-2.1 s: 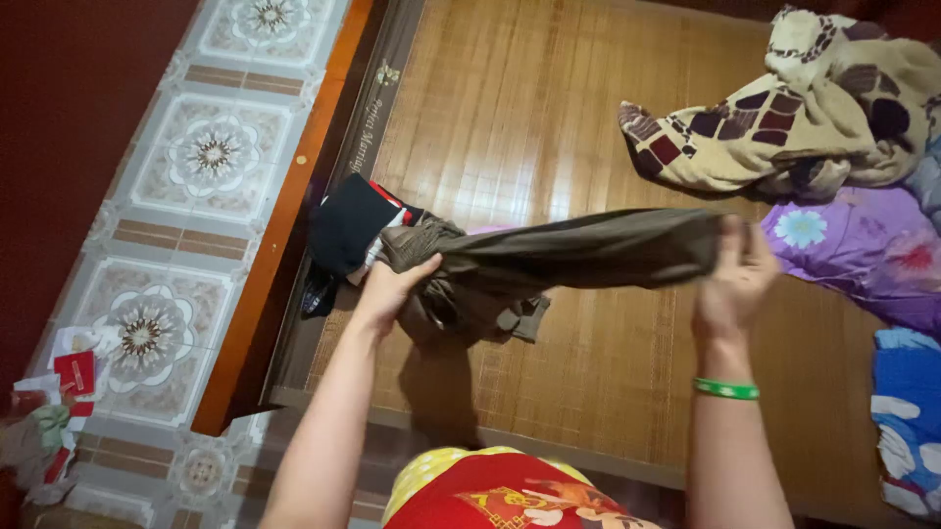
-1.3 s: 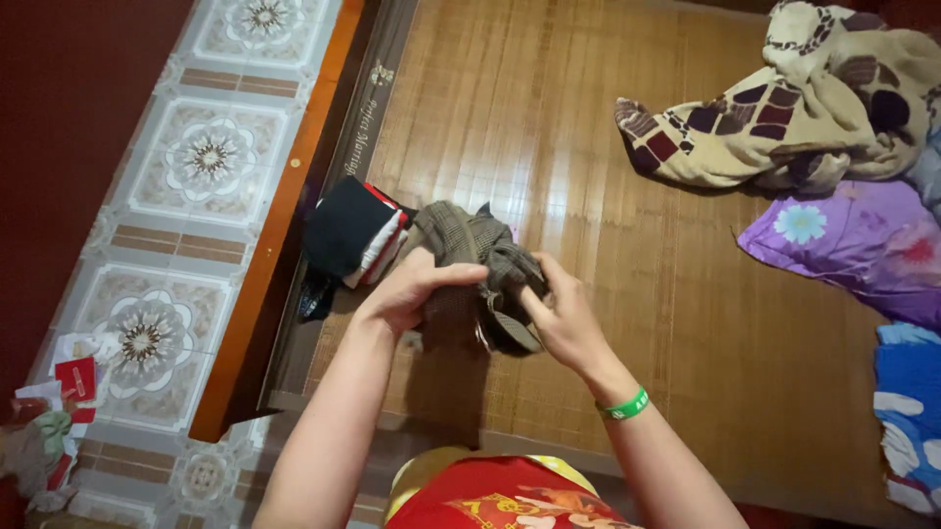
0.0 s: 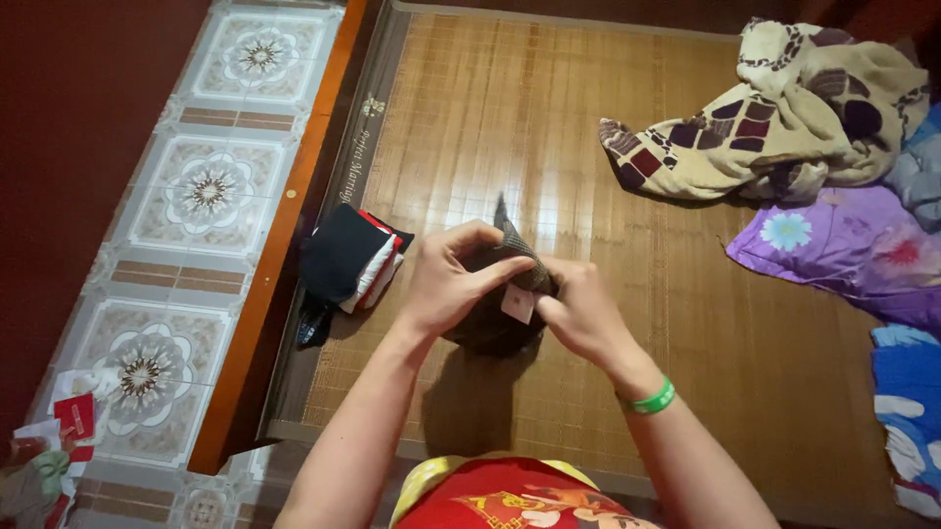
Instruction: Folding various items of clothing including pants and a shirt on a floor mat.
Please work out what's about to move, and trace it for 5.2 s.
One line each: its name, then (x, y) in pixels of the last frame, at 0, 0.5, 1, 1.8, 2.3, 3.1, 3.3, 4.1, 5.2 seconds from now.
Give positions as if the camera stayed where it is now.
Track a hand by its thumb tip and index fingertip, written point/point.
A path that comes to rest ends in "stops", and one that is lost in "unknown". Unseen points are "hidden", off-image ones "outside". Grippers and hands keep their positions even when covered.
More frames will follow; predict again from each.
brown plaid pants: (497, 306) (583, 280) (523, 279) (478, 304) (480, 286) (483, 425) (485, 308) (521, 272) (500, 341)
left hand: (519, 259)/(513, 253) (445, 343)/(442, 323) (352, 219)/(348, 210) (357, 235)/(352, 225) (370, 288)/(360, 257) (322, 301)/(382, 248) (540, 224)/(530, 183) (497, 261)/(507, 241) (466, 287)/(486, 284)
right hand: (530, 290)/(522, 273) (678, 190)/(668, 165) (672, 246)/(687, 169) (592, 300)/(600, 292) (650, 230)/(656, 225) (636, 138)/(641, 120) (580, 109)/(576, 104) (576, 273)/(574, 236) (592, 241)/(541, 254)

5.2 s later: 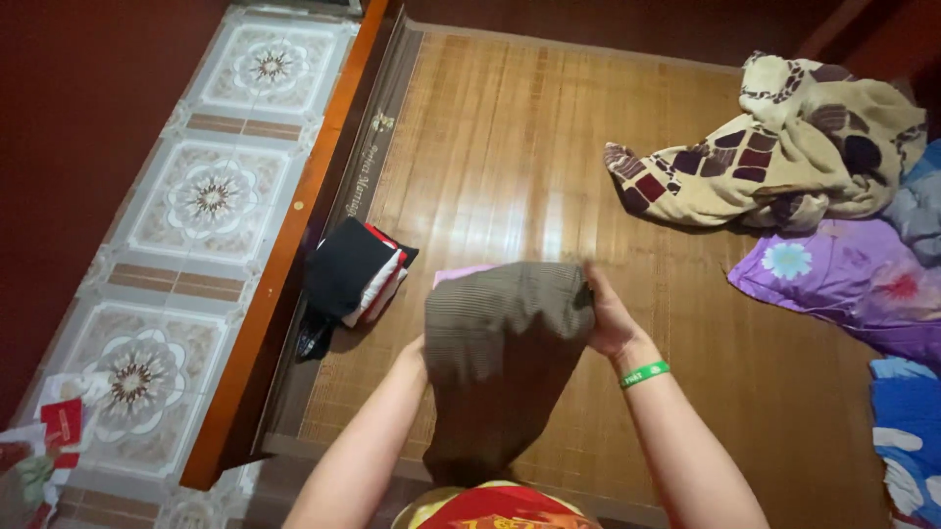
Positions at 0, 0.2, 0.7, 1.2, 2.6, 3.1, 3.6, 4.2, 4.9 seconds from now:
brown plaid pants: (503, 353) (508, 328) (506, 308) (544, 288) (553, 349) (510, 313) (472, 274) (459, 294) (459, 294)
black pants: (347, 267) (347, 267) (347, 267) (347, 267) (347, 267) (347, 267) (347, 267) (347, 267) (472, 298)
left hand: (469, 296)/(488, 294) (467, 314)/(494, 317) (452, 273)/(465, 281) (501, 251)/(472, 213) (533, 344)/(512, 334) (483, 319)/(480, 326) (477, 314)/(467, 292) (365, 288)/(345, 260) (422, 284)/(418, 275)
right hand: (600, 255)/(547, 266) (595, 277)/(564, 295) (573, 310)/(564, 303) (601, 259)/(631, 233) (586, 357)/(603, 372) (537, 317)/(539, 330) (479, 312)/(489, 287) (457, 325)/(468, 304) (489, 271)/(480, 263)

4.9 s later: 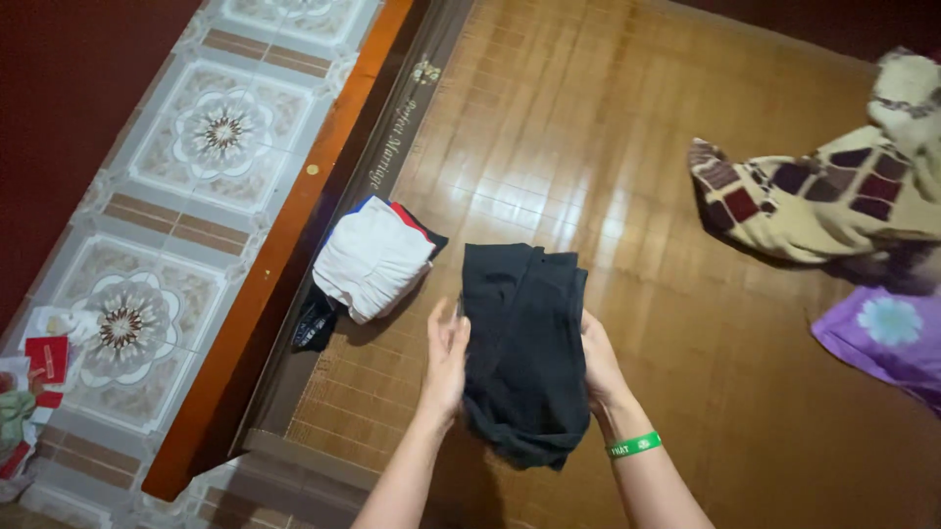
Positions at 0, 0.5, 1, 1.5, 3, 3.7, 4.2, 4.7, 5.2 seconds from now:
black pants: (523, 353) (588, 393) (607, 418) (654, 372) (603, 381) (608, 366) (596, 369) (587, 388) (593, 395)
left hand: (460, 323)/(456, 303) (521, 294)/(534, 303) (676, 331)/(669, 347) (529, 285)/(547, 267) (567, 294)/(575, 274) (612, 317)/(601, 281) (589, 310)/(583, 304) (603, 339)/(641, 351) (566, 339)/(589, 359)
right hand: (553, 320)/(541, 302) (680, 389)/(658, 368) (669, 387)/(667, 349) (794, 392)/(788, 370) (624, 449)/(634, 385) (674, 360)/(672, 349) (641, 386)/(637, 354) (688, 374)/(654, 350) (806, 373)/(770, 374)

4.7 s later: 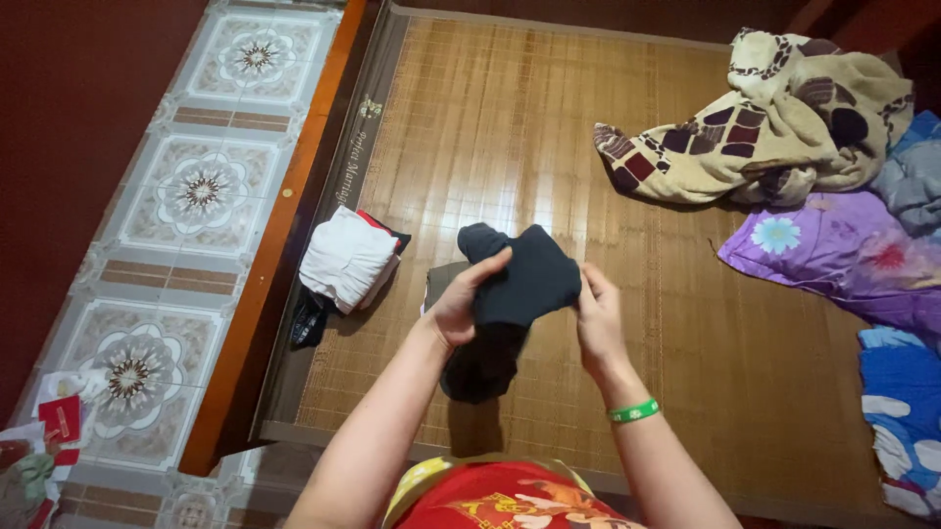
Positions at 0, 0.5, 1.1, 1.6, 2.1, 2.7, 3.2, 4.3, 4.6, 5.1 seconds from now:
black pants: (507, 298) (507, 296) (529, 273) (551, 266) (498, 293) (534, 287) (478, 316) (492, 294) (486, 307) (506, 308)
left hand: (503, 250)/(534, 257) (479, 257)/(507, 279) (360, 222)/(362, 214) (555, 295)/(561, 285) (462, 214)/(483, 227) (545, 345)/(539, 306) (487, 254)/(515, 252) (495, 281)/(504, 268) (462, 268)/(479, 242) (500, 279)/(524, 295)
right hand: (574, 271)/(555, 266) (630, 238)/(612, 246) (812, 206)/(784, 209) (574, 182)/(565, 198) (576, 296)/(563, 291) (584, 222)/(565, 231) (535, 301)/(539, 240) (544, 281)/(531, 254) (524, 282)/(509, 269) (566, 253)/(557, 255)

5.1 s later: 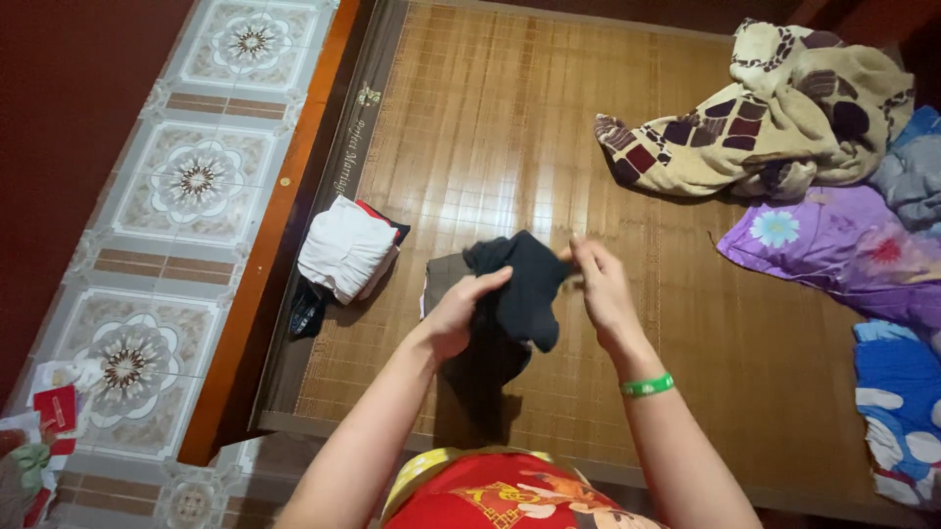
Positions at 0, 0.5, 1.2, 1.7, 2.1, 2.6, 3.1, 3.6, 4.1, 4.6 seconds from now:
black pants: (512, 301) (507, 277) (479, 291) (458, 297) (489, 298) (591, 259) (565, 269) (554, 266) (557, 272) (580, 263)
left hand: (506, 271)/(530, 287) (418, 232)/(415, 228) (471, 263)/(446, 225) (455, 237)/(458, 240) (483, 264)/(482, 243) (487, 327)/(495, 301) (526, 275)/(515, 259) (458, 234)/(457, 237) (443, 238)/(450, 232) (446, 249)/(480, 244)
right hand: (572, 245)/(563, 247) (640, 232)/(639, 231) (481, 295)/(493, 228) (475, 218)/(476, 221) (508, 244)/(504, 241) (669, 179)/(651, 174) (632, 192)/(617, 192) (671, 193)/(657, 200) (695, 196)/(680, 191) (708, 189)/(690, 185)

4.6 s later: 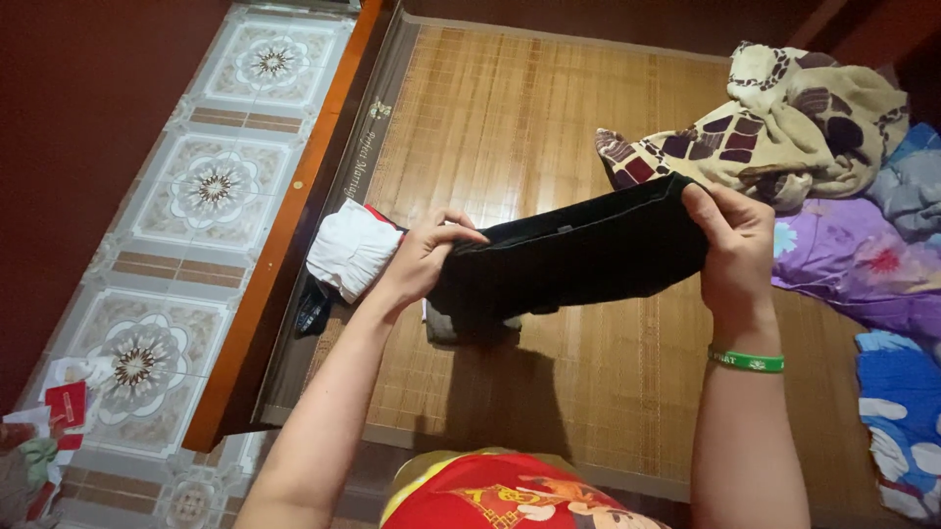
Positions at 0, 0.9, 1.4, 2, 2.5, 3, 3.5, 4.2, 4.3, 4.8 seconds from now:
black pants: (570, 262) (527, 279) (538, 235) (542, 308) (517, 277) (547, 236) (566, 234) (509, 252) (504, 248) (485, 217)
left hand: (445, 248)/(477, 244) (437, 257)/(434, 253) (441, 235)/(443, 223) (584, 211)/(560, 160) (549, 228)/(535, 230) (460, 241)/(463, 232) (495, 273)/(506, 257) (428, 256)/(430, 247) (418, 244)/(419, 234) (454, 219)/(458, 201)
right hand: (690, 190)/(673, 187) (647, 239)/(635, 239) (675, 215)/(669, 195) (545, 228)/(552, 194) (548, 252)/(535, 243) (609, 178)/(592, 148) (607, 157)/(605, 131) (559, 166)/(553, 159) (547, 159)/(540, 159) (521, 219)/(508, 212)

